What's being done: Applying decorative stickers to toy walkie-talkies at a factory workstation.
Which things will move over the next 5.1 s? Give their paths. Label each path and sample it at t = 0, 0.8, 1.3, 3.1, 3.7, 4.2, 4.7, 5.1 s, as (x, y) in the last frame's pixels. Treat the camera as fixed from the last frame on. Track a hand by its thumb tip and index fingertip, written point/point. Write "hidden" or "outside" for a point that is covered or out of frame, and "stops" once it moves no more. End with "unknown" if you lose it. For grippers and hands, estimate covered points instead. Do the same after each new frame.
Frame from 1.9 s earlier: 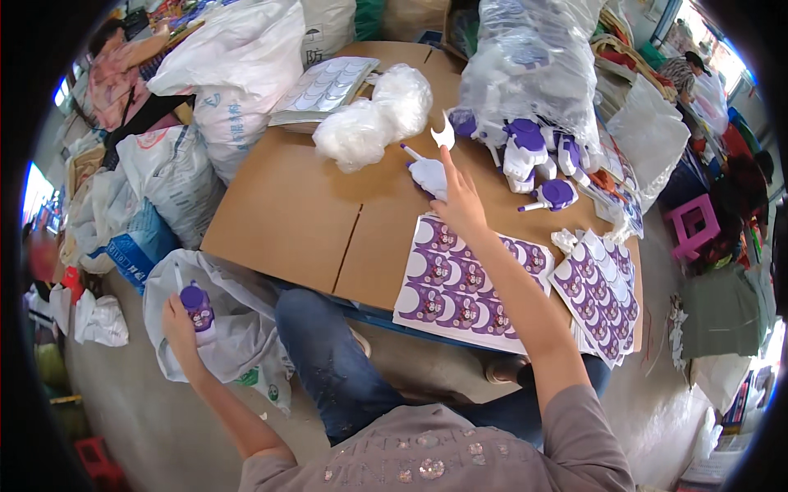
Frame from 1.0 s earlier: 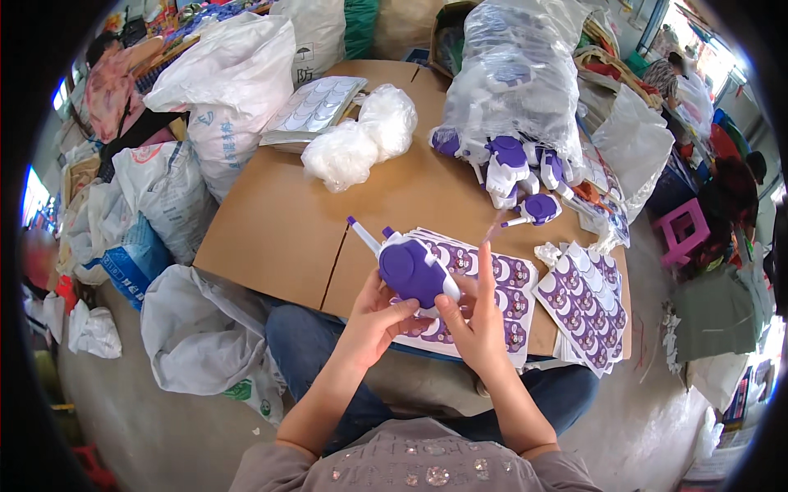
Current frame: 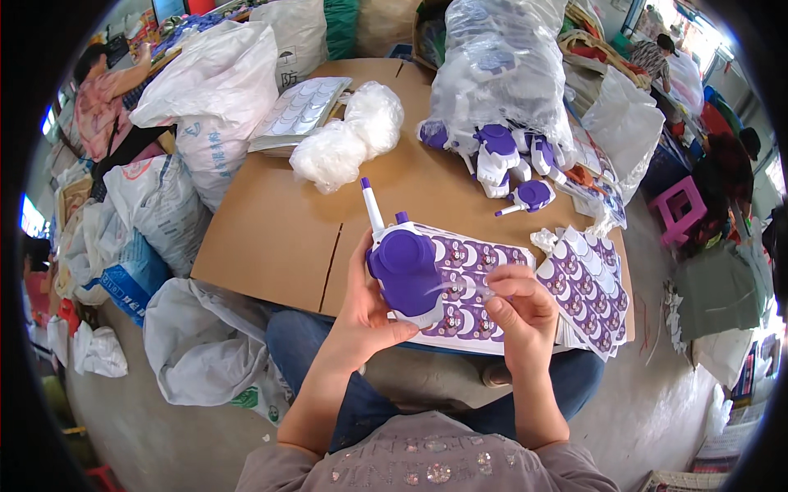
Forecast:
purple and white toy walkie-talkie: (406, 271) (411, 271) (417, 273) (423, 277) (425, 278) (425, 280) (420, 285) (418, 302)
purple cartoon sticker: (458, 287) (498, 272) (446, 302) (428, 303) (429, 305) (427, 305) (424, 312) (417, 328)
left hand: (417, 329)/(376, 230) (422, 323)/(377, 229) (426, 328)/(381, 231) (428, 331)/(388, 233) (429, 331)/(391, 236) (428, 330)/(391, 238) (408, 306)/(391, 252) (393, 296)/(398, 269)
right hand: (484, 303)/(497, 290) (509, 295)/(522, 292) (471, 308)/(479, 302) (449, 304)/(457, 301) (450, 304)/(457, 301) (448, 304)/(455, 301) (443, 315)/(472, 298) (444, 325)/(450, 272)

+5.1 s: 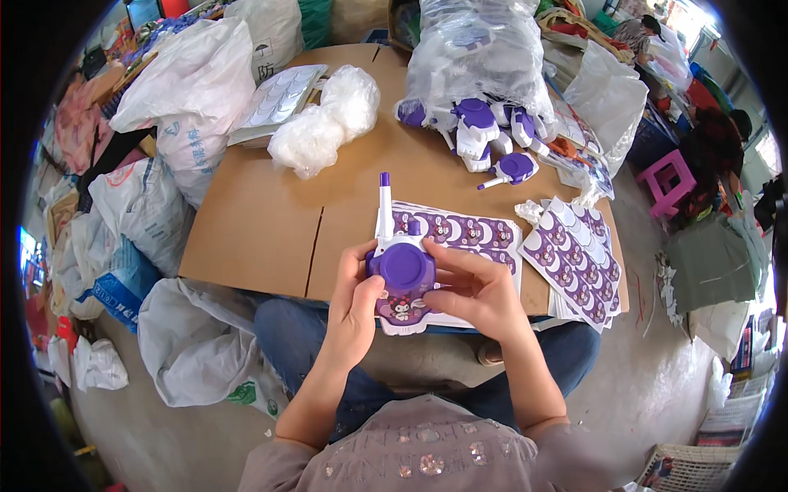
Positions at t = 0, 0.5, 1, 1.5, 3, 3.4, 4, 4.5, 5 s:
purple and white toy walkie-talkie: (401, 278) (248, 297) hidden hidden hidden hidden hidden hidden hidden
purple cartoon sticker: (401, 305) (255, 319) hidden hidden hidden hidden hidden hidden hidden
crumpled clear plastic bundle: (324, 122) (324, 122) (324, 122) (368, 106) stops
left hand: (374, 274)/(379, 246) (214, 288)/(223, 290) (178, 263)/(171, 257) (359, 136)/(350, 118) (296, 125)/(286, 116) (391, 241)/(392, 220) (392, 242)/(394, 223) (453, 256)/(459, 218) (467, 292)/(475, 251)
right hand: (429, 300)/(432, 246) (374, 277)/(367, 261) (361, 259)/(352, 235) (387, 249)/(380, 220) (411, 208)/(405, 199) (619, 345)/(676, 255) (625, 262)/(658, 202) (488, 242)/(488, 210) (492, 298)/(497, 268)

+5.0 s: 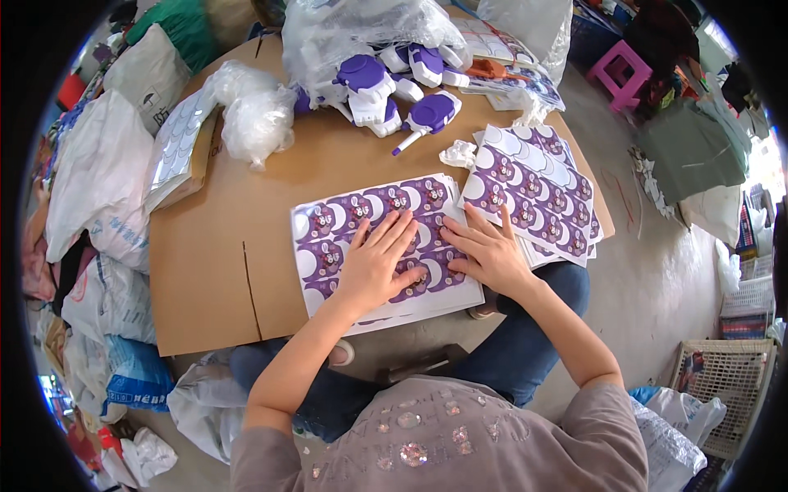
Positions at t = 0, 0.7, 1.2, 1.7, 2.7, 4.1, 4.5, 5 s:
stack of purple sticker sheets: (387, 251) (378, 256) (376, 261) (395, 270) stops
partly used purple sticker sheet: (529, 197) (529, 197) (529, 197) (529, 197) (514, 194) (502, 274) (476, 297) (443, 281)
purple cartoon sticker: hidden hidden hidden hidden hidden hidden (505, 183) (585, 243)
left hand: (420, 271)/(413, 225) (426, 274)/(413, 220) (426, 282)/(415, 220) (417, 268)/(404, 210) (360, 266)/(357, 238) (538, 201)/(522, 206) (482, 173)/(470, 204) (469, 194)/(456, 206)
right hand: (451, 267)/(445, 233) (466, 257)/(452, 240) (462, 256)/(453, 216) (463, 258)/(450, 232) (560, 200)/(579, 182) (546, 216)/(552, 199) (504, 234)/(512, 213) (500, 309)/(567, 299)

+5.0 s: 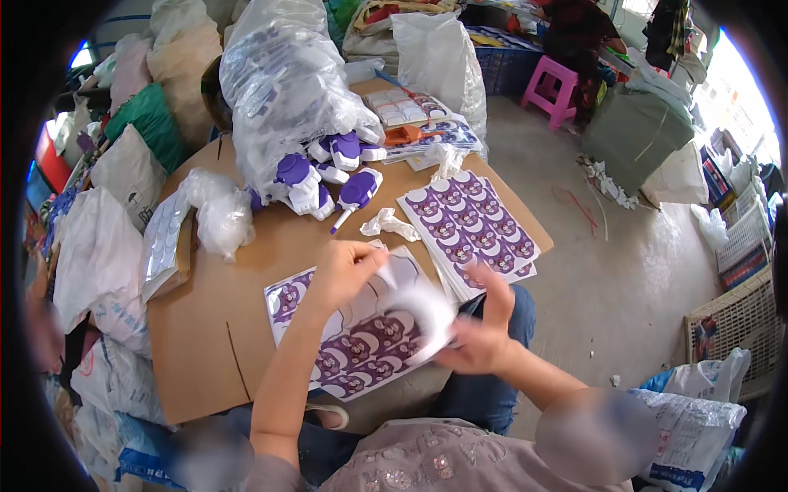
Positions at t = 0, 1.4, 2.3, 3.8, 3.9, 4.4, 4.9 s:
stack of purple sticker sheets: (308, 335) (308, 335) (308, 335) (308, 335) (308, 335) (308, 335) (319, 321)
partly used purple sticker sheet: (376, 327) (468, 242) (524, 119) (410, 124) stops
stack of purple sticker sheets: (469, 231) (469, 245) (521, 121) (412, 127) stops
large clear bag of toy walkie-talkies: (291, 93) (291, 93) (291, 93) (270, 91) (266, 95) (258, 153) (249, 200)
purple and white toy walkie-talkie: (297, 178) (297, 178) (297, 178) (297, 178) (297, 178) (297, 178) (323, 225)
purple cartoon sticker: (469, 264) (537, 219) (598, 119) (359, 88) (358, 93) (354, 119) (347, 167)
left hand: (384, 253)/(380, 265) (443, 242)/(442, 242) (318, 296)/(317, 280) (249, 194)/(249, 197) (244, 204)/(243, 206) (239, 259)/(234, 253) (341, 346)/(320, 316)
right hand: (419, 339)/(446, 314) (510, 263)/(544, 226) (569, 155)/(596, 133) (364, 136)/(362, 93) (364, 141)/(360, 99) (354, 169)/(359, 125) (328, 254)/(352, 178)

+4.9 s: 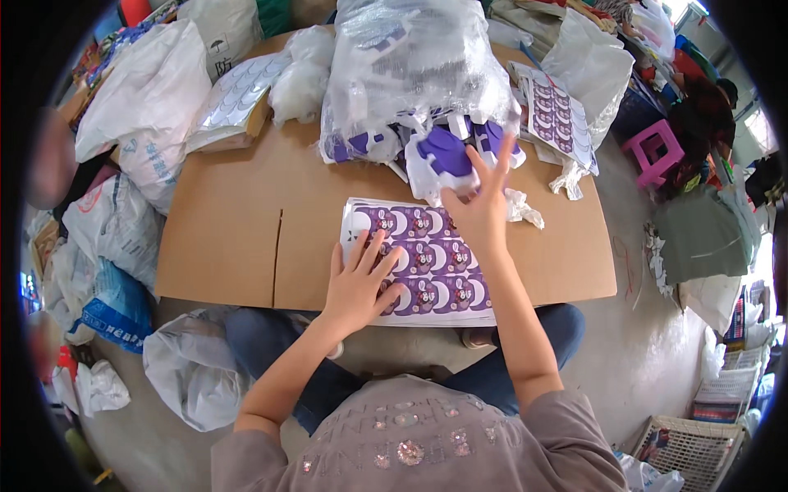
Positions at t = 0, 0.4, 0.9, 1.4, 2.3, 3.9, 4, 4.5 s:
purple and white toy walkie-talkie: (445, 162) (410, 247) (413, 258) (403, 256) (424, 283) (415, 277) stops
purple cartoon sticker: (512, 127) (472, 245) (430, 278) (490, 244) (508, 261) (441, 285) stops
left hand: (400, 290)/(395, 250) (424, 278)/(381, 215) (424, 306)/(372, 214) (414, 307)/(362, 217) (410, 315)/(392, 236) unknown
right hand: (444, 195)/(509, 138) (421, 307)/(467, 252) (457, 291)/(459, 282) (494, 270)/(503, 259) (519, 277)/(530, 253) (464, 283)/(467, 279) stops

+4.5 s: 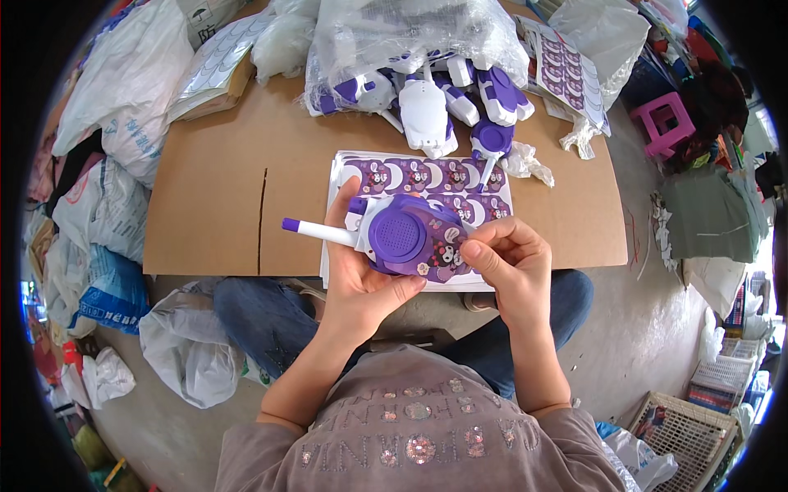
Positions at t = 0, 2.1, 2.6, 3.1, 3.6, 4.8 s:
purple and white toy walkie-talkie: (412, 237) (412, 237) (414, 238) (413, 237) (411, 236) (374, 232)
purple cartoon sticker: (443, 248) (443, 249) (445, 247) (444, 247) (444, 247) (378, 255)
left hand: (425, 275)/(351, 176) (409, 275)/(361, 179) (400, 278)/(365, 179) (404, 275)/(370, 181) (402, 273)/(373, 186) (312, 198)/(374, 188)
right hand: (467, 246)/(471, 239) (465, 245)/(468, 238) (466, 245)/(469, 238) (464, 247)/(469, 239) (462, 242)/(466, 236) (439, 255)/(437, 259)

